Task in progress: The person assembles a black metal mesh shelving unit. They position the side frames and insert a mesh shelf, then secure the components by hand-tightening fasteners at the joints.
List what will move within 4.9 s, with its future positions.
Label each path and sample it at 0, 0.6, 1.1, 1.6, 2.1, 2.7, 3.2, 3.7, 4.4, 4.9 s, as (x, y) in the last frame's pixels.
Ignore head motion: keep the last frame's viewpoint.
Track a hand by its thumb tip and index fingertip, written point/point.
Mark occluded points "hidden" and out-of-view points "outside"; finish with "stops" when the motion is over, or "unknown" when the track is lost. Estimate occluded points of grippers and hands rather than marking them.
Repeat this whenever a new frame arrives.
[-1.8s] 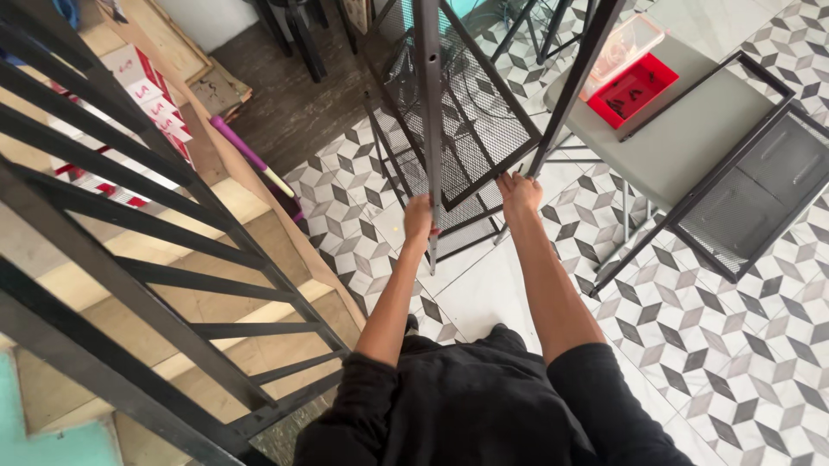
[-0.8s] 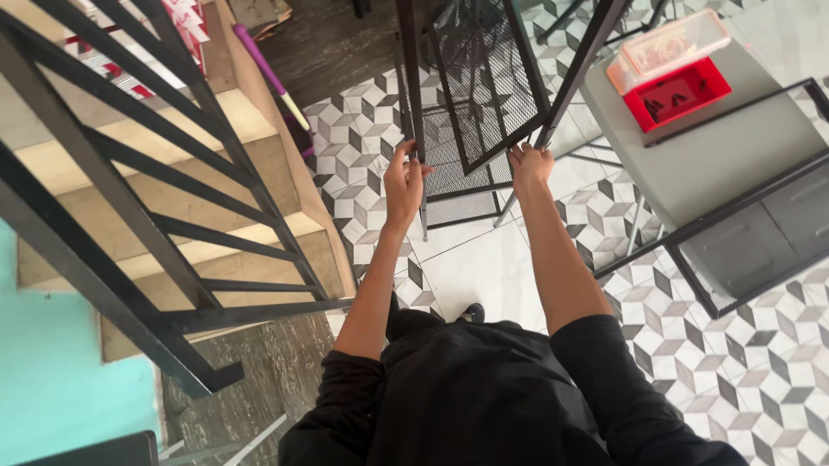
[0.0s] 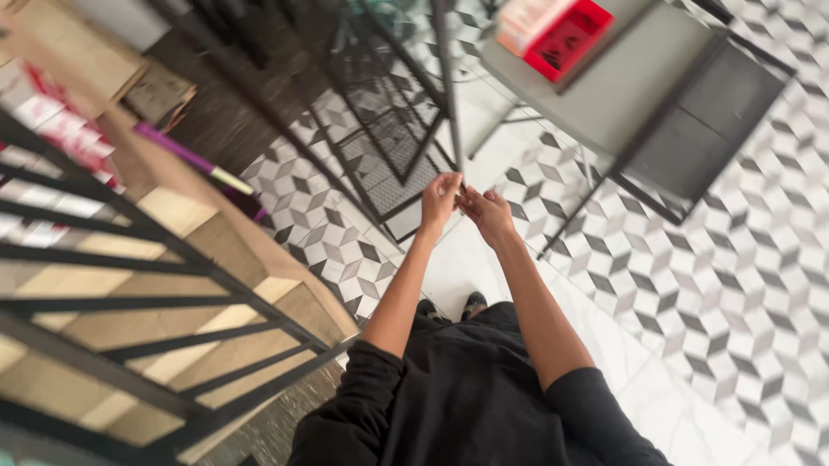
black mesh shelf: (385, 88) (385, 88) (385, 88) (385, 88) (385, 88) (385, 88) (360, 76) (361, 78) (353, 71) (353, 71)
small silver hex key: hidden (554, 137) (575, 87) (549, 95) (505, 113) (460, 121) (456, 117) (460, 120) (459, 107) (459, 115)
small black screw: hidden hidden hidden (545, 109) (500, 124) (446, 125) (441, 121) (444, 123) (443, 117) (440, 123)
left hand: (462, 179)/(463, 179) (554, 132)/(551, 128) (541, 125)/(535, 124) (531, 113)/(526, 114) (500, 129)/(495, 129) (397, 151)/(416, 163) (404, 128)/(426, 126) (417, 121)/(432, 121) (426, 117)/(439, 115) (406, 124)/(427, 120)
right hand: (473, 191)/(478, 195) (571, 141)/(565, 144) (562, 86)/(559, 89) (557, 80)/(547, 93) (508, 111)/(494, 119) (463, 118)/(452, 123) (458, 114)/(448, 118) (463, 119)/(456, 122) (457, 106)/(452, 109) (451, 113)/(449, 118)

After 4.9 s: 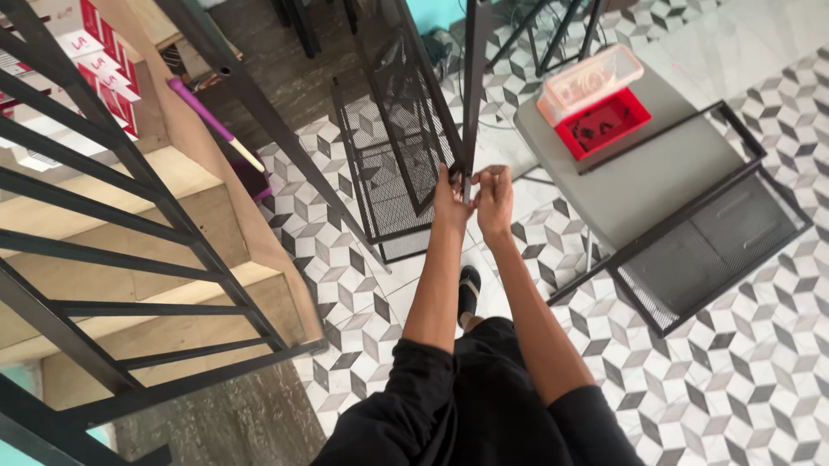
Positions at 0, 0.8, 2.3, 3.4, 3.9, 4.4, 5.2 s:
black mesh shelf: (408, 104) (392, 103) (388, 99) (388, 100) (389, 105) (390, 105) (392, 111)
left hand: (441, 167)/(462, 170) (409, 178)/(426, 174) (367, 207)/(375, 204) (366, 206)/(375, 201) (360, 208)/(373, 203) (366, 196)/(371, 194) (368, 202)/(376, 193)
right hand: (486, 175)/(483, 179) (491, 172)/(483, 177) (466, 190)/(461, 183) (471, 199)/(472, 194) (476, 200)/(469, 205) (481, 186)/(477, 197) (485, 174)/(482, 190)

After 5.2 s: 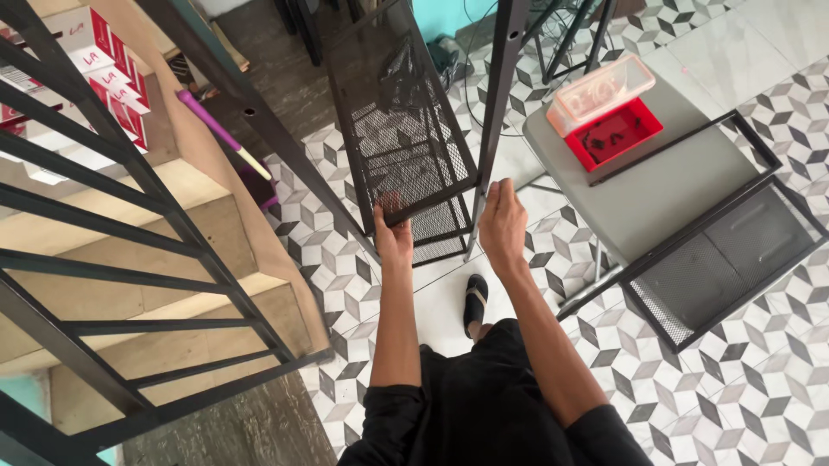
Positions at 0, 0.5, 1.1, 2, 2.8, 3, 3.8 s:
right hand: (497, 179)/(493, 195) (503, 181)/(498, 195) (483, 198)/(488, 201) (486, 193)/(487, 203) (474, 185)/(479, 184) (489, 183)/(477, 187) (479, 199)/(494, 188)

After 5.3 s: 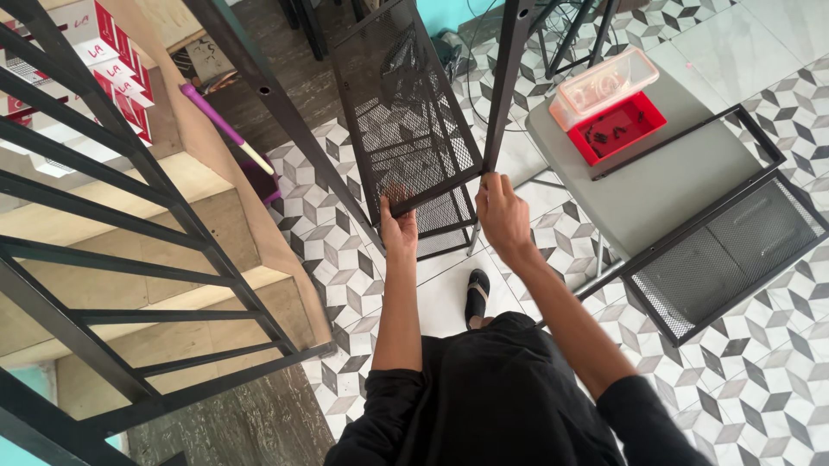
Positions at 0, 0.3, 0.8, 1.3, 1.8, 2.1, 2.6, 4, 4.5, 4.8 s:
small silver hex key: hidden hidden hidden hidden hidden hidden hidden (487, 192) (519, 173) (517, 179)
right hand: (482, 188)/(486, 185) (487, 186)/(483, 192) (478, 183)/(468, 194) (493, 198)/(494, 205) (499, 185)/(497, 199) (497, 185)/(497, 196) (486, 188)/(494, 191) (477, 195)/(482, 203) (522, 181)/(522, 178) (513, 183)/(508, 185)

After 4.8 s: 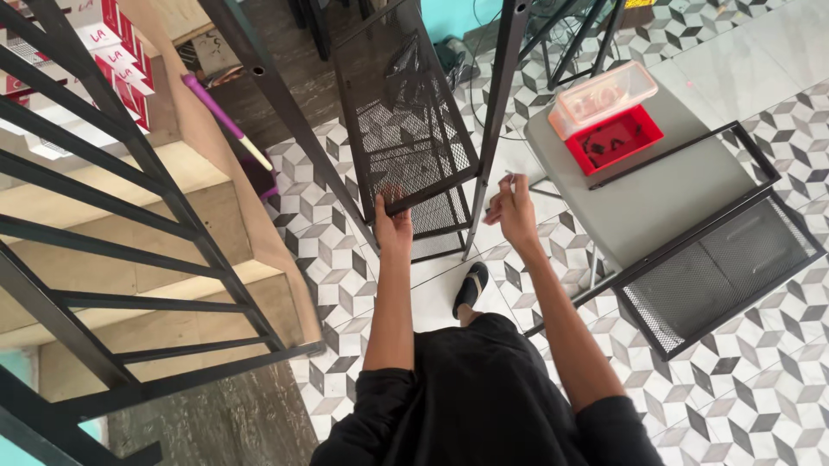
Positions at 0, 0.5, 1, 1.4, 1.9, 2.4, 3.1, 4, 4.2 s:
small silver hex key: (509, 180) (496, 198) (486, 189) (488, 186) (484, 186) (484, 186) (482, 182) (486, 188) (487, 190)
right hand: (505, 184)/(501, 186) (508, 186)/(510, 189) (495, 190)/(494, 197) (496, 190)/(495, 197) (488, 193)/(479, 203) (493, 190)/(483, 202) (492, 183)/(484, 206) (492, 191)/(498, 215) (491, 193)/(497, 213)

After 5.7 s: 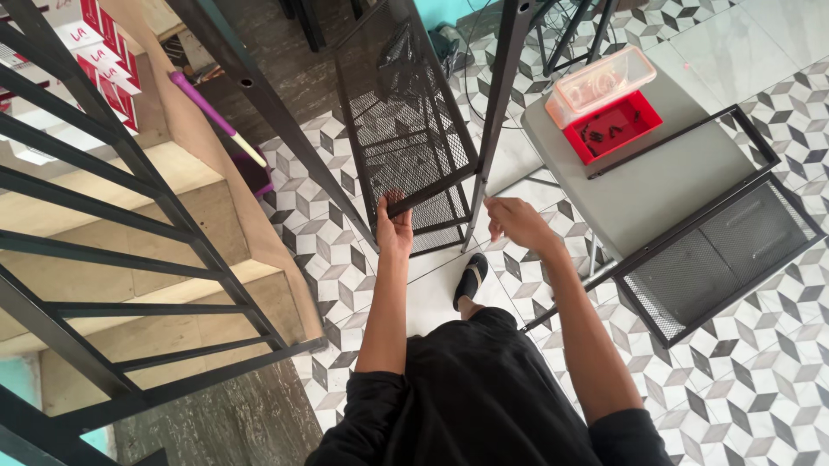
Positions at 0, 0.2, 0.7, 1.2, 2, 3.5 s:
small silver hex key: (486, 192) (487, 192) (502, 187) stops
right hand: (490, 198)/(493, 222) (493, 200)/(486, 216) (494, 187)/(492, 190) (492, 183)/(488, 188) stops

